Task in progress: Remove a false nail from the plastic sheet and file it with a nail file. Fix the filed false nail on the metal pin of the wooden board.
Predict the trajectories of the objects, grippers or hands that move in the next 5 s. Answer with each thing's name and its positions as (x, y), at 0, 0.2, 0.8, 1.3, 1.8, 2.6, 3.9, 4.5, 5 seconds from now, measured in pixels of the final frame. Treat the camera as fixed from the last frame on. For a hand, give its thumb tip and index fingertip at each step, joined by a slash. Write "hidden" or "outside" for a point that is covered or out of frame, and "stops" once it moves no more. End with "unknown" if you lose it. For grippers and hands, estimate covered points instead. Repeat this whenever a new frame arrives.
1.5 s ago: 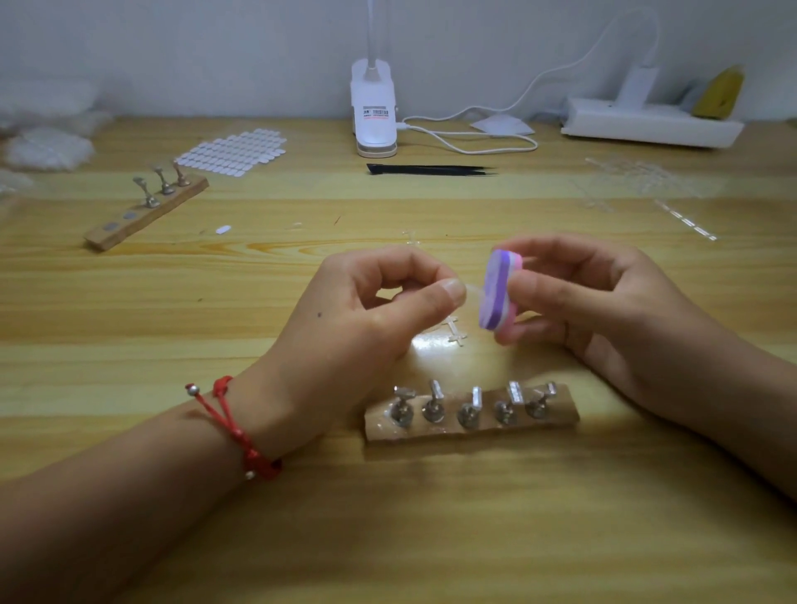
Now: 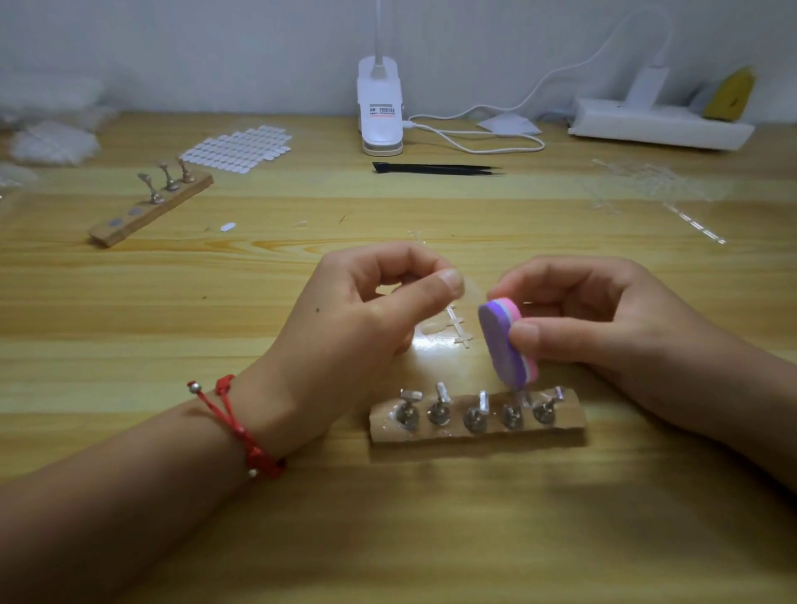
purple and pink nail buffer: (508, 344) (496, 319) (506, 316) (504, 313) (498, 316) (496, 317) hidden (563, 320) hidden
clear false nail: (470, 288) (477, 295) (468, 279) (469, 279) (468, 280) (471, 279) (512, 318) (396, 375) (407, 392)
left hand: (483, 289)/(465, 308) (477, 283)/(473, 306) (472, 265)/(468, 281) (470, 266)/(464, 287) (469, 264)/(462, 280) (493, 286)/(473, 301) (512, 348)/(523, 301) (450, 427)/(409, 381) (481, 440)/(399, 416)
right hand: (512, 348)/(491, 311) (510, 336)/(497, 289) (500, 329)/(503, 283) (506, 335)/(503, 285) (521, 322)/(505, 284) (516, 315)/(495, 284) (519, 333)/(496, 356) (539, 307)/(492, 313) (559, 330)/(496, 316)

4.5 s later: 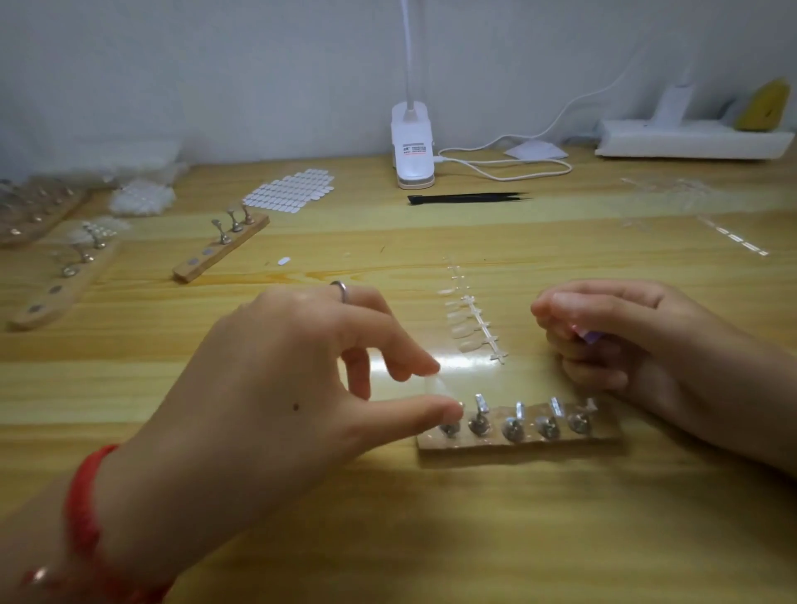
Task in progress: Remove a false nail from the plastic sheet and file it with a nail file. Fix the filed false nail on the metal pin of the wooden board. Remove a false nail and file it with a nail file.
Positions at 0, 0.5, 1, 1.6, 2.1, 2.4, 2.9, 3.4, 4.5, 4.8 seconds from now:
purple and pink nail buffer: (589, 335) hidden hidden hidden hidden hidden hidden hidden (614, 337) (614, 337)
clear false nail: (440, 385) (450, 400) (449, 397) (451, 406) (450, 401) (447, 409) (487, 382) (533, 350) (447, 399) (446, 400)
left hand: (489, 428)/(451, 391) (517, 441)/(443, 422) (496, 436)/(464, 374) (492, 452)/(478, 386) (480, 435)/(465, 388) (486, 433)/(446, 410) (469, 458)/(449, 422) (579, 386)/(522, 339) (474, 429)/(458, 393) (480, 436)/(454, 401)
right hand: (565, 323)/(524, 330) (582, 343)/(528, 332) (578, 345)/(525, 336) (579, 346)/(526, 335) (572, 341)/(528, 332) (544, 369)/(539, 340) (563, 340)/(529, 342) (541, 367)/(535, 381) (554, 298)/(529, 309) (537, 323)/(531, 313)

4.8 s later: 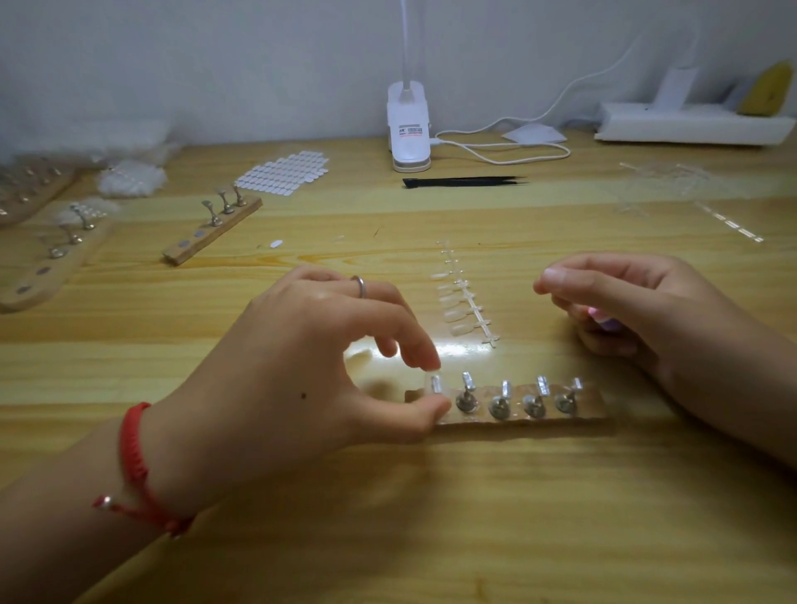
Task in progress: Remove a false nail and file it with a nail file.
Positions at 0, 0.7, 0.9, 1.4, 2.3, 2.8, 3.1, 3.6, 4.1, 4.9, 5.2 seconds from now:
purple and pink nail buffer: (604, 320) (612, 320) (609, 320) (610, 292) (603, 293) (613, 277) (558, 272) (519, 282) (526, 276) (517, 283) (525, 276)
clear false nail: hidden hidden hidden hidden (524, 305) (489, 257) (503, 255) (510, 268) (504, 271) (508, 280) (512, 290)
clear plastic strip of false nails: (471, 310) (471, 310) (477, 313) (501, 277) (536, 276) (496, 299) (476, 310) stops
left hand: (467, 417)/(443, 383) (448, 270)/(436, 256) (481, 327)/(466, 287) (498, 301)/(482, 244) (533, 312)/(529, 316) (496, 256)/(477, 272) (499, 257)/(492, 273) (523, 271)/(510, 287) (499, 272)/(499, 290) (515, 277)/(504, 293) (512, 282)/(508, 298)
right hand: (527, 305)/(523, 297) (560, 286)/(524, 296) (556, 283)/(520, 295) (511, 299)/(501, 271) (520, 317)/(532, 332) (524, 265)/(534, 267) (551, 268)/(509, 256) (520, 293)/(493, 239) (544, 286)/(503, 237) (537, 290)/(494, 243) (545, 282)/(501, 239)

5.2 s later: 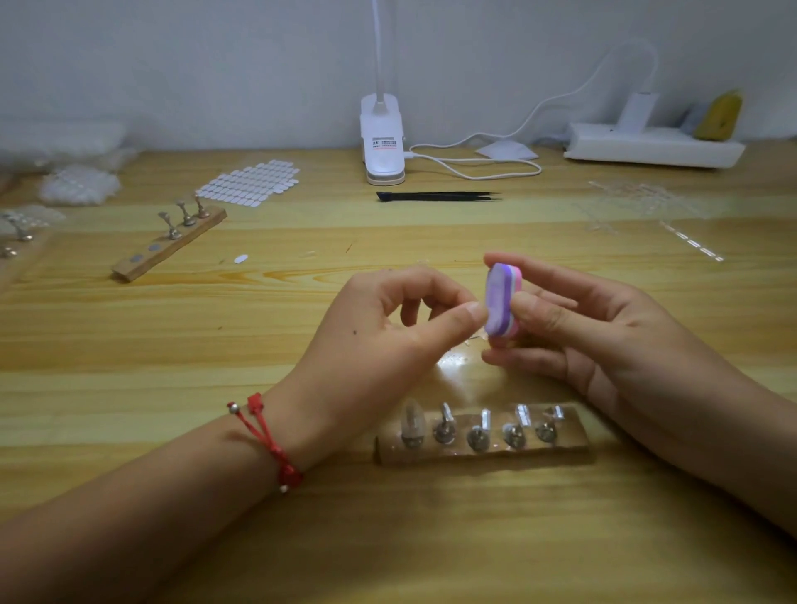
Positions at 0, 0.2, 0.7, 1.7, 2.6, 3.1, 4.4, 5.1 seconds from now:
clear false nail: (491, 314) (492, 317) (491, 317) (491, 305) (474, 310) (487, 330) (474, 298) (483, 326)
left hand: (490, 305)/(486, 323) (499, 310)/(490, 328) (492, 313)/(487, 331) (486, 301)/(484, 319) (472, 298)/(468, 317) (489, 314)/(480, 334) (483, 296)/(469, 313) (496, 316)/(480, 330)
right hand: (524, 308)/(478, 260) (524, 309)/(478, 262) (520, 329)/(471, 278) (525, 315)/(479, 283) (534, 301)/(499, 266) (532, 307)/(488, 269) (523, 312)/(479, 275) (528, 305)/(485, 266)

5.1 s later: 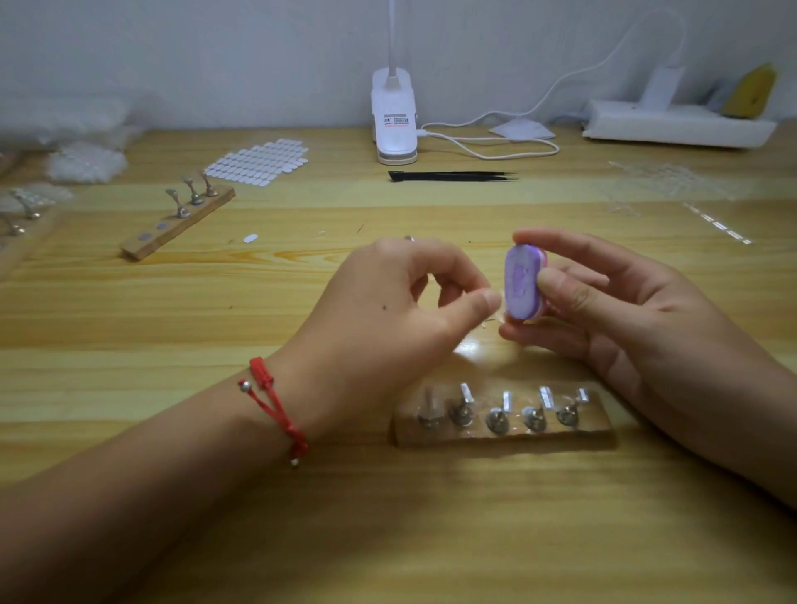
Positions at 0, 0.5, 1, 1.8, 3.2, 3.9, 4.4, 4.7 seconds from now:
clear false nail: (504, 305) (498, 278) (497, 284) (496, 273) (516, 304) (520, 308) (507, 298) (502, 282)
left hand: (518, 295)/(501, 310) (507, 275)/(496, 293) (504, 276)/(494, 295) (490, 268)/(486, 285) (519, 299)/(508, 315) (522, 301)/(512, 319) (508, 283)/(499, 297) (502, 272)/(496, 290)
right hand: (553, 284)/(507, 243) (548, 289)/(502, 247) (549, 290)/(503, 249) (549, 290)/(502, 248) (542, 278)/(496, 252) (551, 278)/(494, 252) (556, 273)/(518, 244) (555, 274)/(523, 245)

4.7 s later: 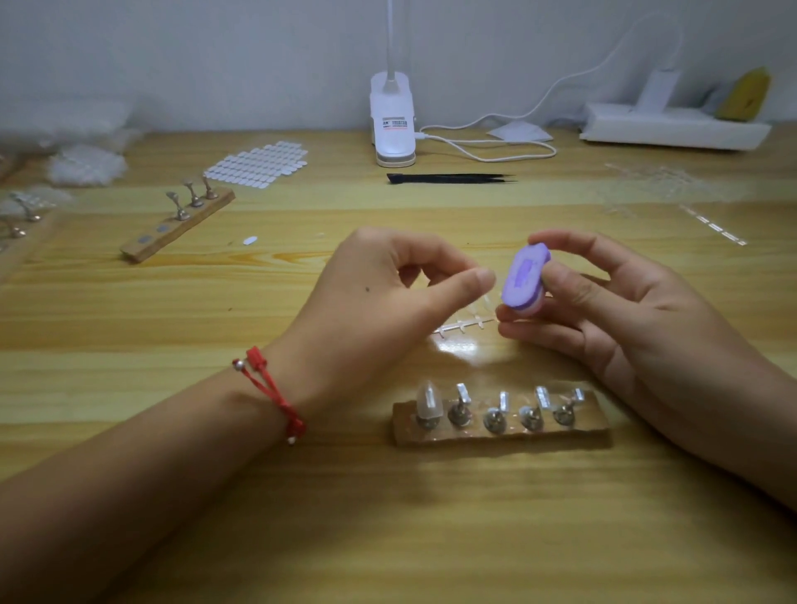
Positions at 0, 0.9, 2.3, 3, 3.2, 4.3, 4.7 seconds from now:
purple and pink nail buffer: (526, 278) (507, 298) (513, 293) (525, 282) (511, 295) (598, 291) (594, 301)
clear false nail: (498, 283) (491, 284) (489, 285) (496, 300) (491, 292) (525, 285) (538, 308)
left hand: (498, 273)/(493, 290) (493, 273)/(485, 295) (493, 274)/(482, 298) (499, 285)/(487, 306) (495, 283)/(486, 304) (537, 289)/(528, 311) (553, 324)/(548, 294)
right hand: (551, 275)/(519, 246) (540, 295)/(517, 267) (544, 285)/(522, 259) (550, 275)/(530, 251) (541, 287)/(520, 261) (530, 298)/(535, 318) (551, 304)/(571, 354)

